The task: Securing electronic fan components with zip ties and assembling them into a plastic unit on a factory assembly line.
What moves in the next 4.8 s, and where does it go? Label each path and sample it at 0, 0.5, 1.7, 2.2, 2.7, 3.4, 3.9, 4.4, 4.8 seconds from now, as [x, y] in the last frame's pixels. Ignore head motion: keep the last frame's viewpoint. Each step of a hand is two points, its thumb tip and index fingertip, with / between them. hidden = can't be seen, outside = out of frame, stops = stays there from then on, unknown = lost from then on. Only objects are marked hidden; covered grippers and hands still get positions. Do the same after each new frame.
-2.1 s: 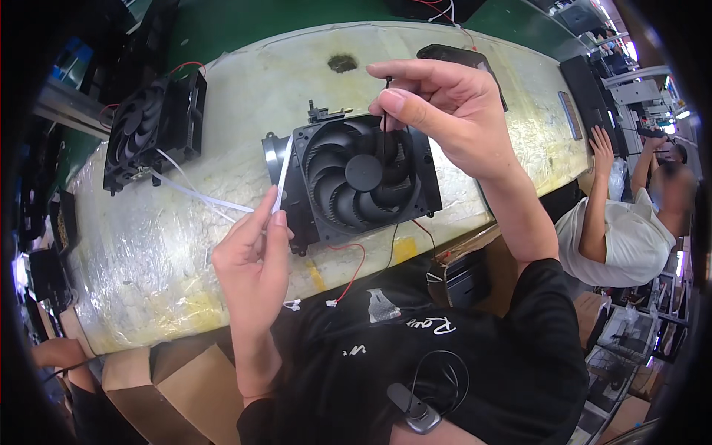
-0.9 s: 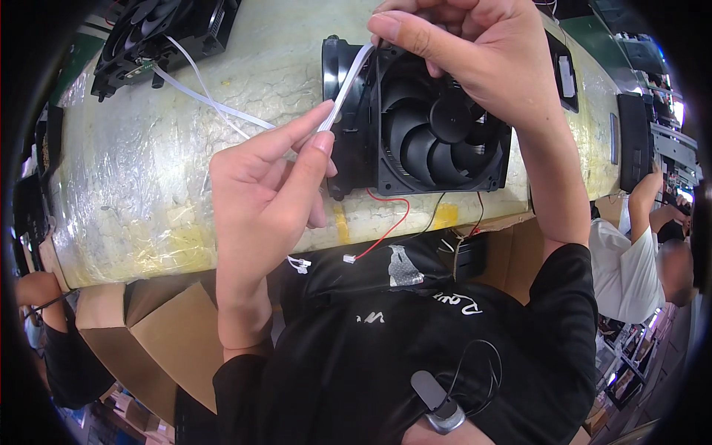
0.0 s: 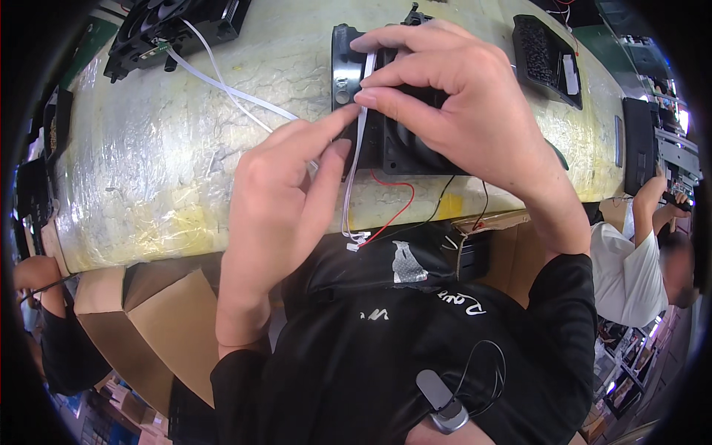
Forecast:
black zip tie: [360, 96] [352, 105] [362, 100] [366, 110] [352, 116] [342, 99] [319, 93] [333, 107] [332, 99]
green-handled cutting pliers: [556, 156] [556, 156] [556, 156] [556, 156] [556, 156] [556, 156] [556, 156] [571, 160] [466, 117]
left hand: [336, 147]/[350, 110] [344, 118]/[355, 117] [365, 129]/[355, 93] [350, 124]/[358, 107] [346, 125]/[355, 105] [350, 105]/[339, 101] [329, 101]/[327, 94] [318, 104]/[317, 102] [327, 101]/[321, 102]
right hand: [384, 90]/[370, 70] [393, 99]/[377, 86] [394, 106]/[379, 94] [405, 154]/[417, 146] [538, 166]/[537, 162] [354, 239]/[360, 246] [510, 179]/[519, 165] [548, 161]/[558, 146] [482, 131]/[428, 87]

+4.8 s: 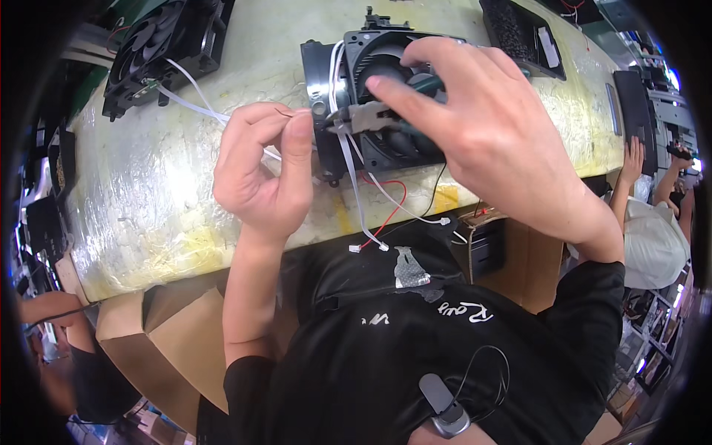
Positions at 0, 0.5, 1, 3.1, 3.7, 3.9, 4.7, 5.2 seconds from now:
black fan and heatsink assembly: [395, 106] [395, 106] [395, 106] [538, 199] [512, 215] [486, 199] [465, 160] [473, 163]
black zip tie: [306, 115] [305, 116] [256, 112] hidden hidden hidden hidden hidden
green-handled cutting pliers: [395, 106] [378, 112] [366, 122] hidden hidden hidden hidden hidden
black plastic housing: hidden hidden hidden [427, 44] [401, 75] [387, 68] [381, 81] [375, 94]
left hand: [302, 117]/[297, 119] [310, 119]/[303, 120] [229, 131]/[238, 133] [408, 181]/[328, 68] [302, 7]/[308, 20] [332, 109]/[288, 86] [341, 179]/[304, 112] [337, 174]/[306, 109]
right hand: [454, 118]/[391, 86] [446, 129]/[392, 86] [446, 131]/[397, 91] [593, 236]/[580, 224] [531, 221]/[514, 199] [563, 273]/[534, 233] [520, 208]/[484, 161] [526, 208]/[494, 164]

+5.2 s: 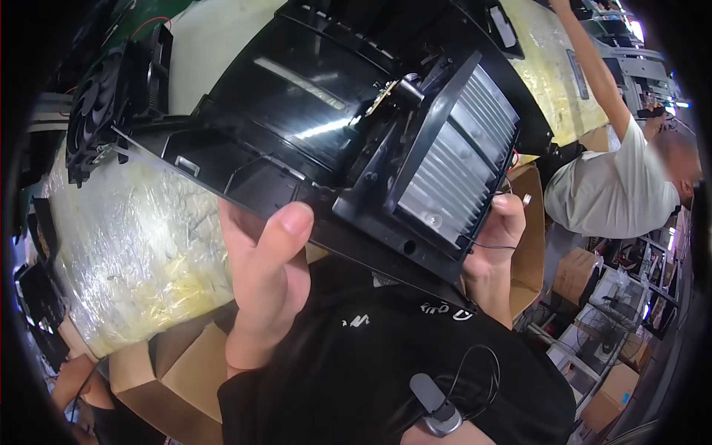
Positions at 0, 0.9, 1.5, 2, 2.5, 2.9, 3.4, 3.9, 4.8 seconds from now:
black fan and heatsink assembly: [439, 161] [427, 140] hidden outside outside outside outside outside hidden
black plastic housing: [328, 117] [352, 91] outside outside outside outside outside outside hidden
black fan and heatsink assembly: [115, 106] [115, 106] [115, 106] [115, 106] [110, 115] [99, 185] [67, 211] [72, 204] [72, 204]
black fan and heatsink assembly: hidden hidden hidden hidden hidden hidden outside [98, 67] [436, 242]
left hand: [303, 213]/[263, 144] [341, 239]/[280, 191] unknown
right hand: [499, 197]/[460, 158] [532, 101]/[501, 91] unknown

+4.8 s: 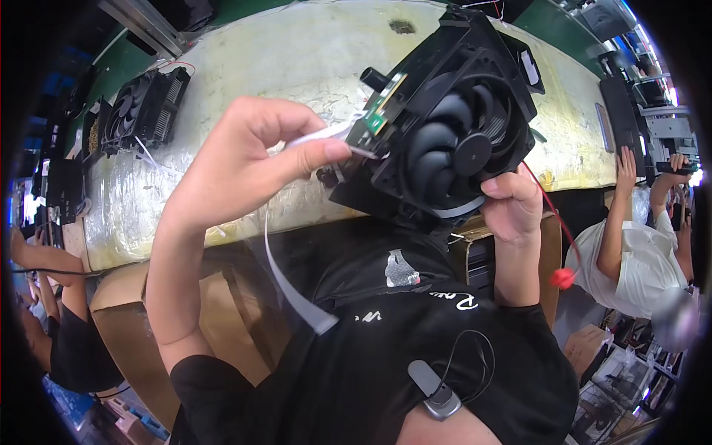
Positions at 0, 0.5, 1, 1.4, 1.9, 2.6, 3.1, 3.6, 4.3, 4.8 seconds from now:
black fan and heatsink assembly: [445, 133] [413, 139] [448, 124] [400, 114] [369, 109] [369, 107] [381, 100] [364, 99] [351, 88] [359, 102]
black zip tie: hidden hidden hidden hidden hidden [497, 64] [543, 42] [319, 57] [304, 69] [319, 109]
left hand: [344, 157]/[330, 157] [315, 157]/[317, 130] [343, 151]/[345, 125] [341, 155]/[331, 126] [314, 135]/[298, 111] [304, 120]/[298, 102] [296, 141]/[294, 121] [297, 144]/[301, 124] [312, 147]/[319, 130] [320, 159]/[312, 120]
right hand: [495, 185]/[468, 118] [446, 192]/[428, 145] [469, 177]/[457, 132] [416, 161]/[424, 130] [522, 178]/[504, 142] [502, 65]/[500, 60] [555, 26]/[553, 13] [324, 34]/[319, 26] [298, 67]/[290, 64] [329, 106]/[329, 97]

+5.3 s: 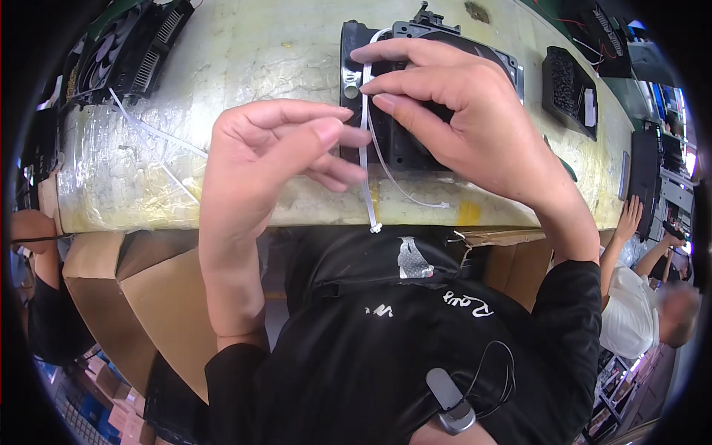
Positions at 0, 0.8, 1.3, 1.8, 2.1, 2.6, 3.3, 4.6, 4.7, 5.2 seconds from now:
green-handled cutting pliers: [567, 169] [567, 169] [567, 169] [567, 169] [567, 169] [541, 167] [449, 111] [555, 154] stops
black fan and heatsink assembly: [428, 106] [429, 102] [432, 101] [431, 102] [418, 98] [422, 99] [422, 99] [422, 99] [422, 99] [407, 111]
black zip tie: [358, 98] [361, 100] [366, 99] [373, 119] [357, 105] [338, 121] [338, 93] hidden hidden hidden
left hand: [330, 129]/[346, 109] [363, 126]/[355, 104] [370, 118]/[357, 97] [359, 130]/[370, 116] [344, 116]/[356, 98] [340, 125]/[344, 116] [345, 101]/[339, 101] [235, 226]/[231, 226] [235, 235]/[228, 231] unknown
right hand: [393, 98]/[376, 85] [393, 99]/[376, 90] [396, 98]/[381, 88] [400, 149]/[406, 139] [478, 156]/[478, 139] [534, 181]/[553, 160] [500, 130]/[449, 78] [494, 170]/[508, 140] [444, 177]/[431, 133] [425, 171]/[408, 110]

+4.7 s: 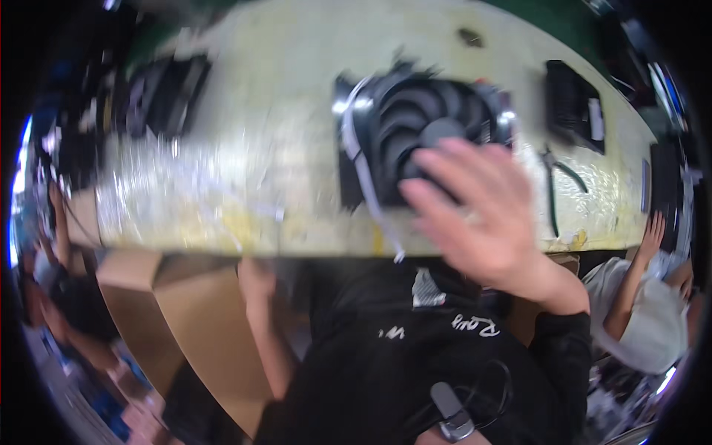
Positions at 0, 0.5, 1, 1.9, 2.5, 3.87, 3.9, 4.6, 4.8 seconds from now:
black fan and heatsink assembly: [423, 136] [414, 150] [425, 143] [597, 197] [541, 225] [457, 169] [455, 169] [437, 156] [425, 144]
black plastic housing: outside outside outside [407, 66] [397, 95] [342, 129] [341, 129] [343, 117] [334, 95]
left hand: [268, 262]/[262, 258] outside unknown
right hand: [450, 210]/[433, 170] [434, 205]/[412, 151] [426, 190]/[416, 137] [614, 275]/[597, 204] [585, 275]/[557, 223] [519, 204]/[484, 160] [516, 200]/[481, 160] [489, 195]/[461, 168] [542, 220]/[467, 179]

